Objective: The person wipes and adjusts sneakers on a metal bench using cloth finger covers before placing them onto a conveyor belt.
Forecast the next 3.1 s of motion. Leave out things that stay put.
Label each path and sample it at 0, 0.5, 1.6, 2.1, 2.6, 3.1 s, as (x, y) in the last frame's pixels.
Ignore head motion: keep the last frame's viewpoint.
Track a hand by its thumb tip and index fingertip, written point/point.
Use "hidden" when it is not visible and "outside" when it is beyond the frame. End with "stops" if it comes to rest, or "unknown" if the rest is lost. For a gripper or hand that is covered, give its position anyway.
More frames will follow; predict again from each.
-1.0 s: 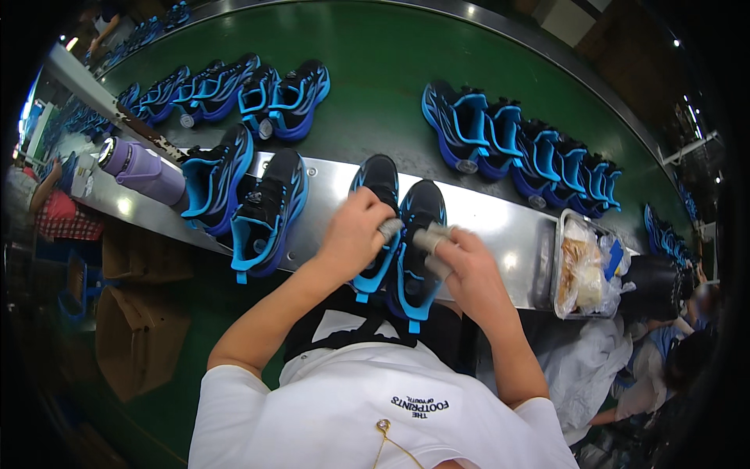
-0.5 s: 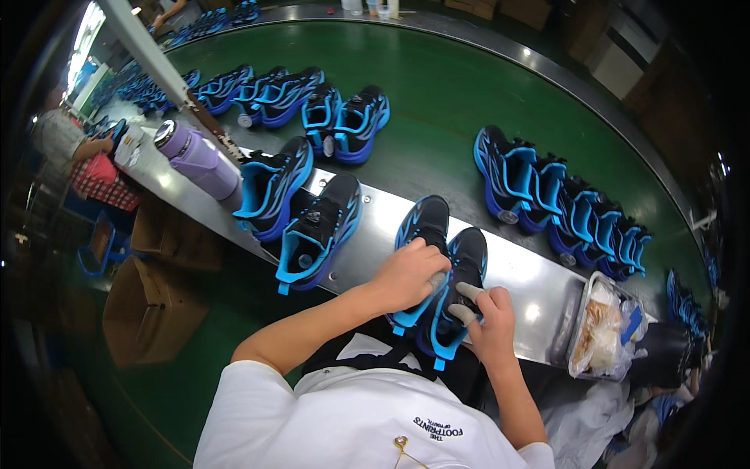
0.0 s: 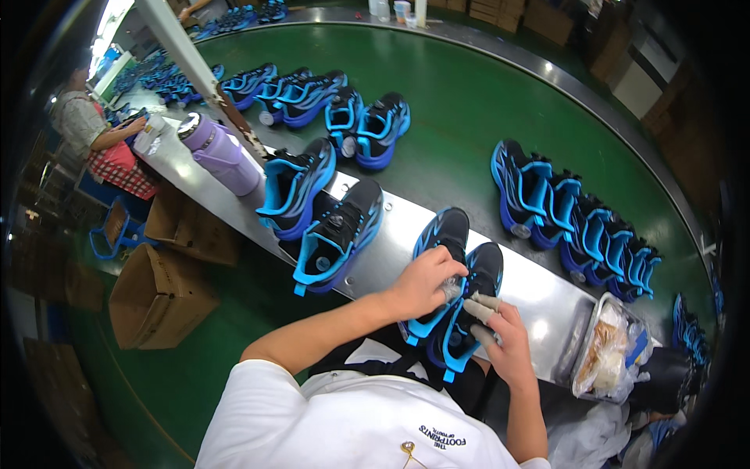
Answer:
black and blue sneaker: (298, 188) (298, 188) (298, 188) (301, 168) (276, 168) (267, 208)
left hand: (448, 289)/(465, 271) (436, 279)/(458, 256) (452, 359)/(462, 348) (314, 206)/(313, 187) (260, 204)/(260, 190) (226, 228)/(237, 206)
right hand: (474, 331)/(474, 305) (470, 323)/(477, 287) (466, 330)/(477, 295) (472, 331)/(479, 297) (467, 317)/(470, 288) (454, 323)/(461, 288)

